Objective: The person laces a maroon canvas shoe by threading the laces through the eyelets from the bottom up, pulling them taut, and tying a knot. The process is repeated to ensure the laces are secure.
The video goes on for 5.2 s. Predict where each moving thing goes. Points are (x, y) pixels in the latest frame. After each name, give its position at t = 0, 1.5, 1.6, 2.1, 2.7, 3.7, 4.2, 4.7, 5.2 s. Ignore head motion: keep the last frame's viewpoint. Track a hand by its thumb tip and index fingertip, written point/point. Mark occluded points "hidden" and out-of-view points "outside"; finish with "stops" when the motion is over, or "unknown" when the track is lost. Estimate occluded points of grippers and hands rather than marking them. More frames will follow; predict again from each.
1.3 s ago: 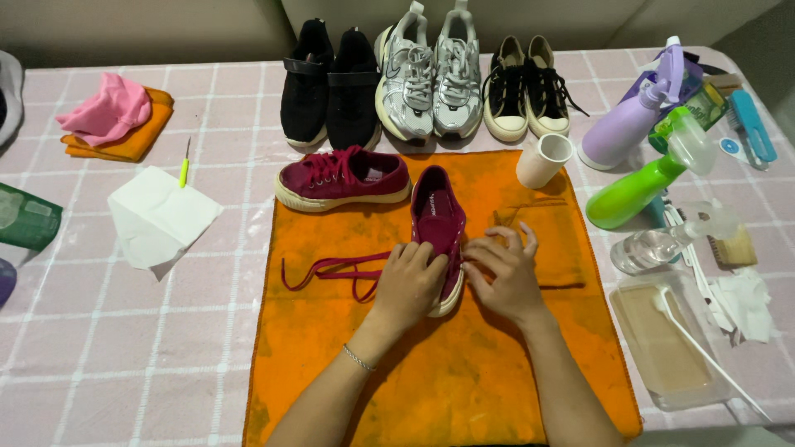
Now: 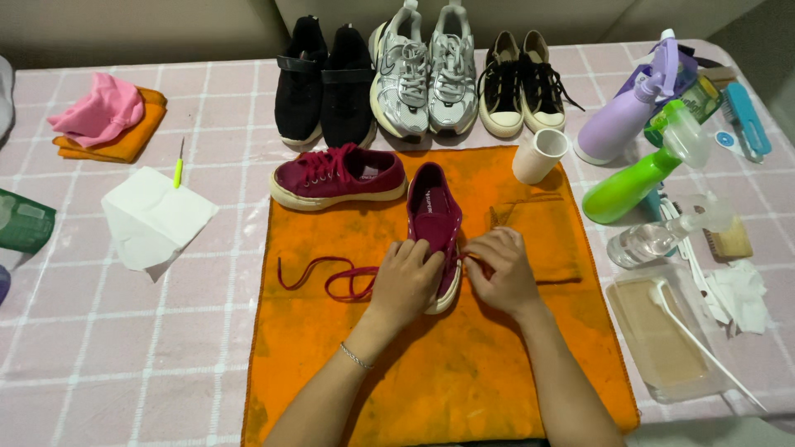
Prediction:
red shoelace: (354, 278) (416, 271) (414, 271) (417, 269) (416, 270) (418, 271) (418, 270) (419, 271) (424, 266)
left hand: (437, 265)/(439, 264) (409, 267)/(412, 263) (403, 261)/(409, 258) (399, 264)/(404, 267) (401, 266)/(407, 267) stops

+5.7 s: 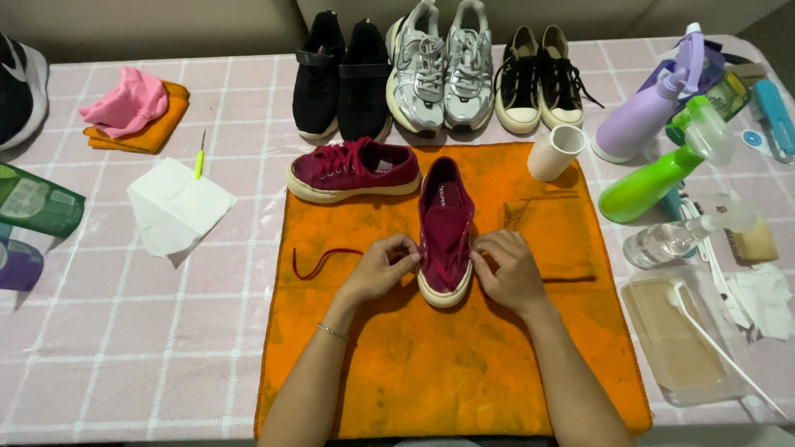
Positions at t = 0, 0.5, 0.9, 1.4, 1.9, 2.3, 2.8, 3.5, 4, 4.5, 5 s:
red shoelace: (437, 260) (439, 260) (439, 260) (443, 261) (444, 261) (444, 258) (445, 255) (443, 256) (442, 256) (449, 255) (458, 256)
left hand: (421, 258)/(419, 257) (423, 258)/(421, 257) (427, 260)/(427, 246) (433, 265)/(436, 240) (433, 269)/(437, 241) (433, 268)/(437, 242) (424, 268)/(422, 230) (417, 259)/(417, 259) (423, 261)/(422, 264) (440, 256)/(442, 249) (443, 260)/(443, 259)
right hand: (472, 254)/(473, 253) (471, 254)/(473, 255) (462, 257)/(466, 255) (482, 250)/(482, 251) (469, 257)/(470, 251) (480, 252)/(483, 257) (482, 254)/(480, 251) (470, 260)/(470, 252) (463, 256)/(463, 258) stops

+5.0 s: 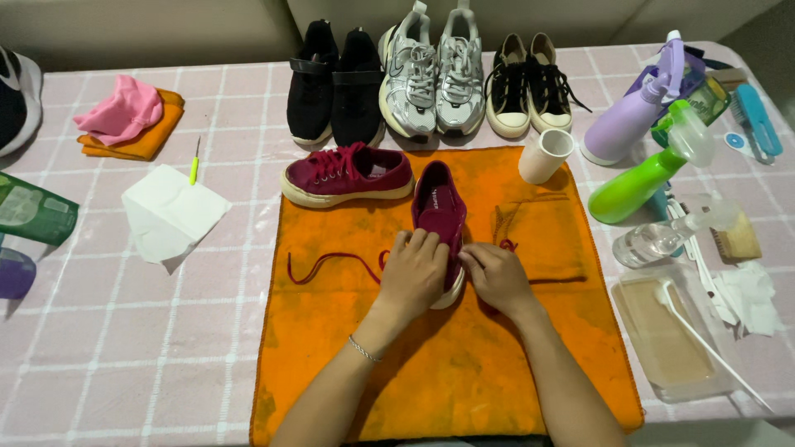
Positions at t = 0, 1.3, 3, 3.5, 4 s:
red shoelace: (452, 257) (487, 256) (449, 256) (512, 292) (494, 306)
left hand: (438, 261)/(438, 261) (401, 261)/(396, 268) (372, 249)/(371, 264) (411, 283)/(420, 291) (428, 257)/(422, 252)
right hand: (461, 254)/(457, 254) (553, 245)/(544, 245) (638, 265)/(632, 258) unknown

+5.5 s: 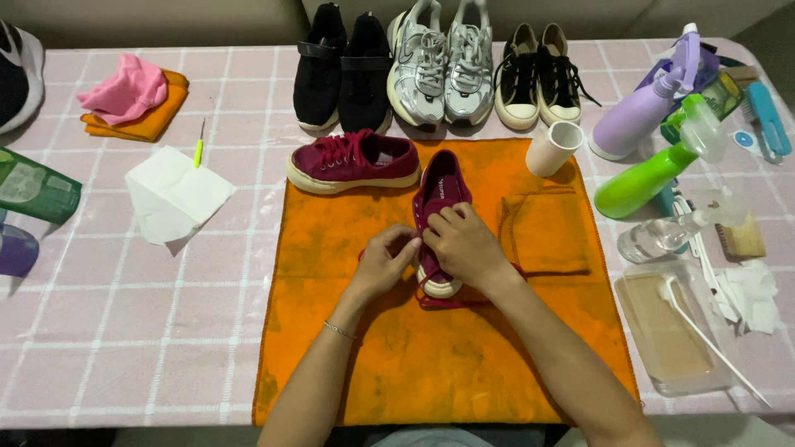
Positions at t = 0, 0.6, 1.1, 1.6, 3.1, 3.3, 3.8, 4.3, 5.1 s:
red shoelace: (445, 302) (401, 249) (391, 243) (397, 243) (392, 244) (381, 241) (400, 240) (391, 241) (392, 243)
left hand: (423, 245)/(423, 238) (381, 226)/(380, 220) (355, 214)/(353, 214) (380, 227)/(381, 222) (365, 225)/(367, 223) (326, 218)/(323, 219) (388, 233)/(397, 231) (359, 237)/(360, 212) (366, 259)/(373, 245)
right hand: (432, 234)/(432, 238) (429, 235)/(432, 237) (430, 235)/(432, 238) (431, 236)/(432, 237) (429, 235)/(431, 234) (428, 237)/(430, 234) (440, 246)/(440, 233) (464, 240)/(459, 225) (388, 265)/(384, 256)

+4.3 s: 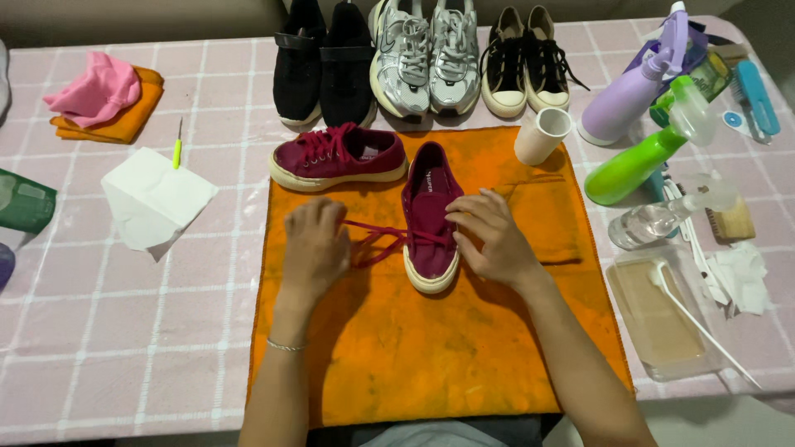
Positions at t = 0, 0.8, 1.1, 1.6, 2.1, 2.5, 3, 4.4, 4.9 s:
red shoelace: (379, 238) (378, 242) (357, 262) (380, 259) (387, 239) (352, 237) (350, 241) (351, 244) (439, 234)
left hand: (346, 235)/(346, 211) (352, 260)/(359, 245) (251, 239)/(253, 235) (352, 234)/(355, 219) (327, 215)/(324, 203) (439, 230)/(443, 223) (440, 228)/(441, 226) (440, 228)/(450, 220) (430, 233)/(437, 224)
right hand: (453, 235)/(447, 220) (375, 265)/(370, 256) (382, 276)/(379, 267) (372, 289)/(359, 294) (454, 239)/(446, 241) (447, 228)/(455, 223) (448, 241)/(453, 233) (450, 231)/(450, 230) (522, 200)/(518, 208)

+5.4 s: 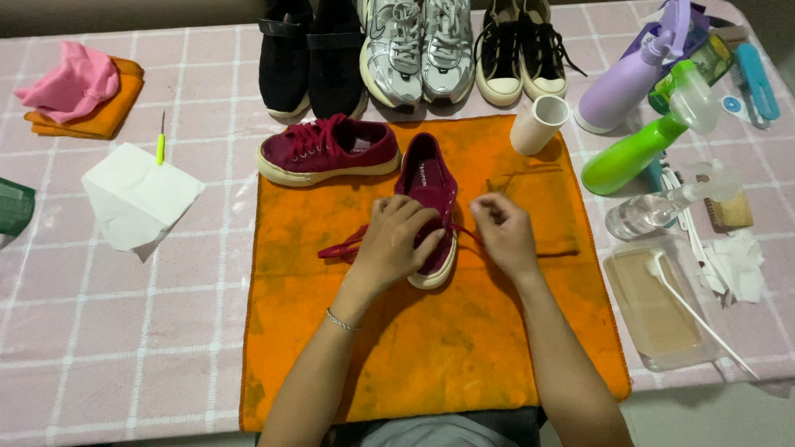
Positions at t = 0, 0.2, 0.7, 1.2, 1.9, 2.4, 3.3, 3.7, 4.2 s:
red shoelace: (447, 230) (352, 249) (493, 208) (477, 230) (472, 215) (465, 225) (466, 220) (444, 231) (436, 230)
left hand: (440, 232)/(438, 218) (448, 237)/(441, 218) (449, 235)/(433, 213) (446, 239)/(436, 216) (446, 239)/(436, 213) (428, 233)/(433, 223) (454, 240)/(463, 230) (486, 259)/(480, 256) (418, 236)/(416, 231)
right hand: (473, 207)/(472, 208) (452, 231)/(451, 230) (675, 164)/(657, 173) (521, 191)/(520, 191) (490, 205)/(486, 203) (496, 204)/(475, 203) (476, 227)/(479, 226) (494, 226)/(489, 238) (456, 228)/(452, 232)

